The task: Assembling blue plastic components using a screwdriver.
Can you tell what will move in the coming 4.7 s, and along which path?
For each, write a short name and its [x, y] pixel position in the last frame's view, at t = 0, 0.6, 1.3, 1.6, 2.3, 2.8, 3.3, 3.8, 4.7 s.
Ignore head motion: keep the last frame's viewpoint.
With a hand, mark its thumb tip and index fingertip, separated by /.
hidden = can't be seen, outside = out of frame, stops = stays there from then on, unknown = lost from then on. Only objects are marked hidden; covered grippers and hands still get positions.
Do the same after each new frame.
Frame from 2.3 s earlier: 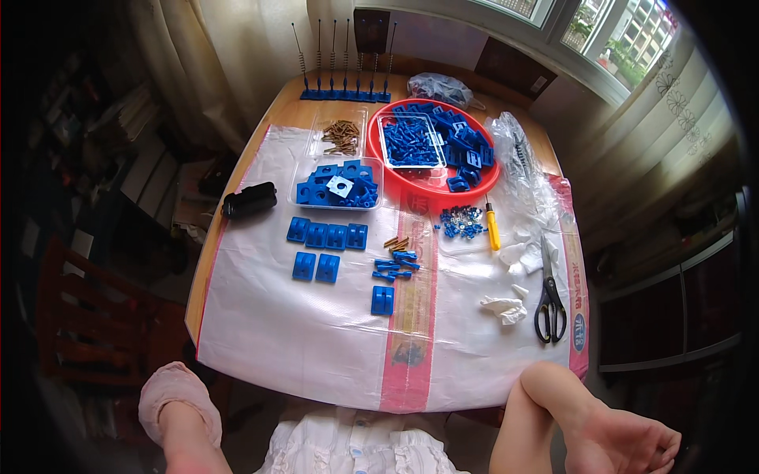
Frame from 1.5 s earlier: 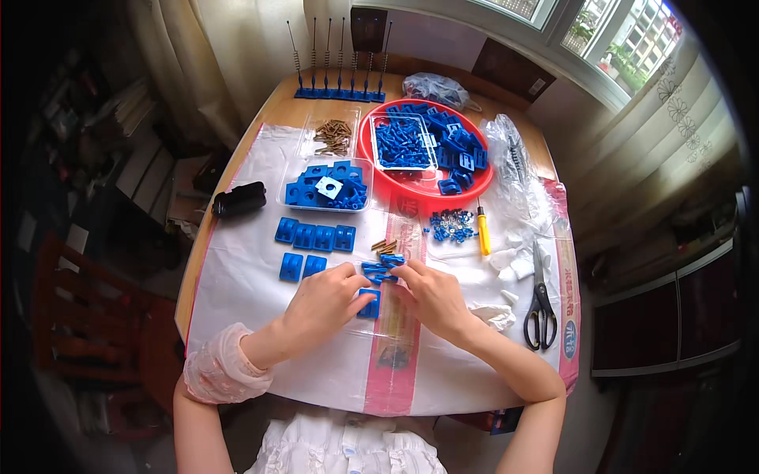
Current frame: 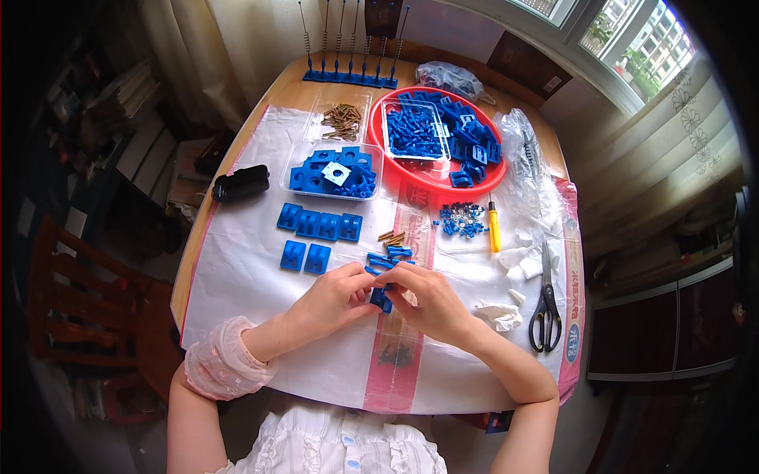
blue plastic base bracket: [381, 300] [381, 300] [385, 301] [384, 300] [383, 302] [383, 301] [390, 302] [389, 307] [399, 306]
blue plastic stem: [375, 274] [375, 291] [375, 294] [376, 293] hidden hidden hidden hidden [389, 294]
brass screw: hidden hidden hidden hidden [405, 238] [404, 298] [395, 304] [395, 310] [402, 306]
left hand: [375, 311]/[382, 288] [380, 302]/[380, 288] [380, 302]/[383, 294] [380, 301]/[383, 294] [378, 301]/[383, 293] [378, 303]/[384, 295] [377, 303]/[386, 295] [377, 306]/[386, 297] [384, 305]/[400, 293]
right hand: [392, 293]/[382, 282] [389, 303]/[383, 295] [420, 248]/[418, 245] [408, 238]/[406, 236] [415, 241]/[414, 235] [415, 303]/[419, 298] [405, 312]/[410, 309] stops

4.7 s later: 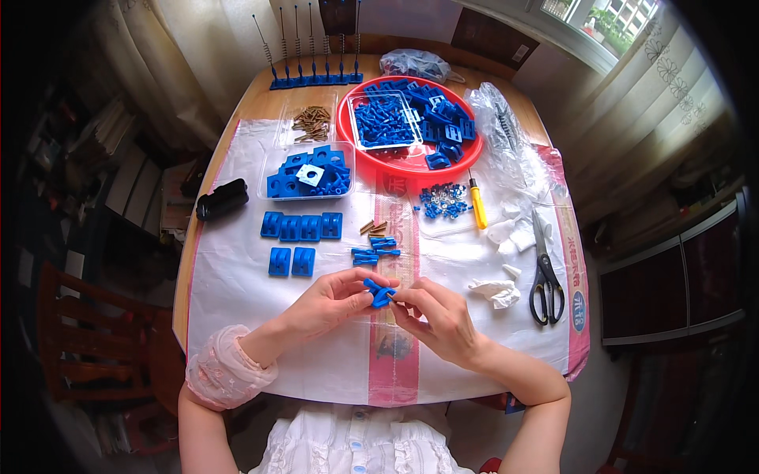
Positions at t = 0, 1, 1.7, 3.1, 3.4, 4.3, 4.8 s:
blue plastic base bracket: [381, 296] [371, 311] [371, 316] [376, 335] stops
blue plastic stem: [371, 286] [368, 289] [372, 295] [380, 318] [379, 316] stops
brass screw: [391, 296] [389, 308] [385, 313] [373, 310] [374, 309] [373, 307] [381, 302]
left hand: [374, 298]/[388, 284] [366, 291]/[383, 297] [368, 299]/[381, 301] [375, 316]/[392, 314] [374, 314]/[391, 315] [374, 316]/[392, 312] [377, 314]/[396, 309]
right hand: [396, 307]/[398, 298] [399, 325]/[401, 311] [395, 332]/[395, 315] [389, 310]/[384, 304] [388, 306]/[385, 303] [388, 306]/[385, 302] [393, 300]/[390, 296]

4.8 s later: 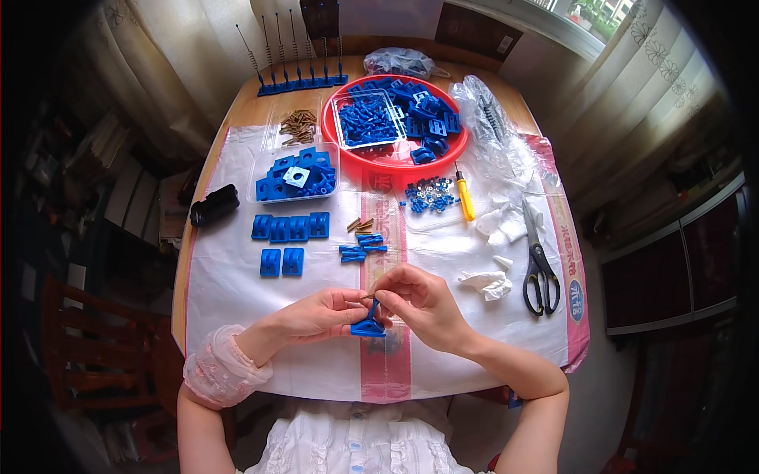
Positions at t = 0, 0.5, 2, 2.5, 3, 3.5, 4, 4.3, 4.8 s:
blue plastic base bracket: [368, 327] [368, 329] [366, 328] [363, 320] [368, 310] [372, 310] [373, 312] [372, 313] [365, 321]
blue plastic stem: [374, 309] [371, 313] [370, 308] [366, 300] [369, 293] [374, 300] [374, 306] [379, 307] [382, 313]
brass screw: [368, 297] [362, 303] [368, 298] [370, 322] [376, 311] hidden hidden hidden hidden
left hand: [365, 310]/[386, 305] [363, 311]/[382, 309] [363, 309]/[381, 307] [360, 302]/[371, 299] [364, 297]/[375, 294] [367, 307]/[376, 297] [367, 309]/[379, 303] [367, 308]/[379, 301] [379, 232]/[384, 226]
right hand: [379, 295]/[377, 291] [375, 302]/[373, 298] [380, 300]/[380, 293] [380, 338]/[379, 325] [384, 323]/[385, 315] [381, 307]/[389, 282] [381, 316]/[370, 293] [381, 318]/[370, 294] [379, 328]/[366, 306]

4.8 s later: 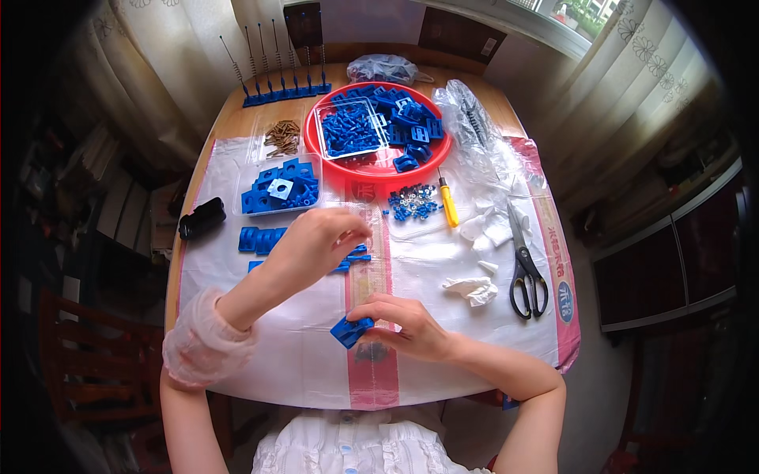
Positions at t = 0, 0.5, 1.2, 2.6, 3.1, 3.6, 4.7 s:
blue plastic base bracket: [349, 331] [352, 332] [374, 285] [367, 294] [368, 294] [359, 290] [358, 273]
blue plastic stem: [365, 322] [370, 326] [393, 284] [383, 290] [384, 287] [375, 282] [371, 263]
left hand: [360, 242]/[365, 236] [414, 216]/[416, 214] [365, 250]/[368, 242] [361, 307]/[365, 283] [360, 298]/[367, 282] [354, 292]/[362, 280] [350, 276]/[355, 263]
right hand: [363, 337]/[349, 316] [365, 343]/[353, 318] [382, 300]/[381, 274] [372, 305]/[373, 284] [377, 292]/[375, 277] [470, 267]/[478, 254] [438, 194]/[442, 193]

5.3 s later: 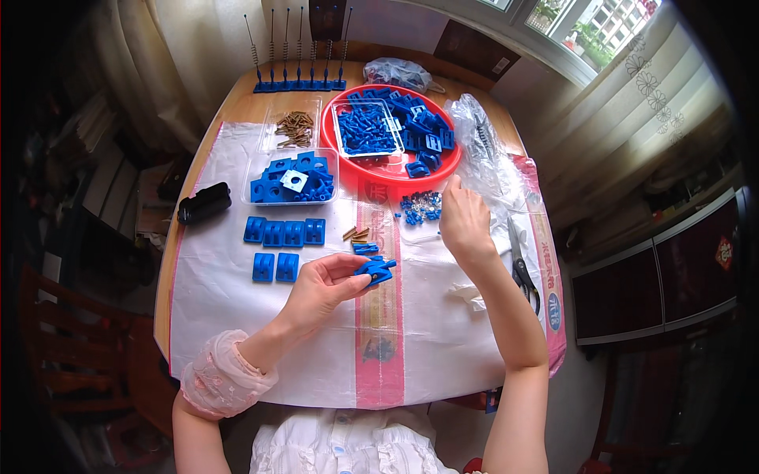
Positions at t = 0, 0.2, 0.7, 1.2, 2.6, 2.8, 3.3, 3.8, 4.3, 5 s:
blue plastic base bracket: [374, 273] [375, 270] [351, 242] [349, 243] [347, 245] [345, 245] [346, 244] [343, 243] stops
blue plastic stem: [388, 264] [389, 262] [363, 229] [362, 231] [361, 234] [360, 234] [361, 234] [358, 233] stops
yellow-handled screwdriver: [457, 190] [463, 212] [427, 260] [427, 281] [402, 291] [404, 290] [397, 295] [402, 290] [398, 289] [396, 286]
left hand: [368, 278]/[371, 262] [367, 274]/[370, 259] [343, 248]/[343, 234] [343, 250]/[342, 235] [349, 259]/[341, 239] [348, 259]/[341, 240] [348, 260]/[342, 241] [347, 258]/[339, 239] stops
right hand: [453, 205]/[455, 195] [464, 235]/[466, 222] [448, 275]/[440, 259] [423, 293]/[434, 277] [404, 308]/[417, 293] [407, 304]/[419, 294] [404, 297]/[398, 306] [403, 302]/[416, 295] [406, 300]/[408, 291] [406, 298]/[409, 297]

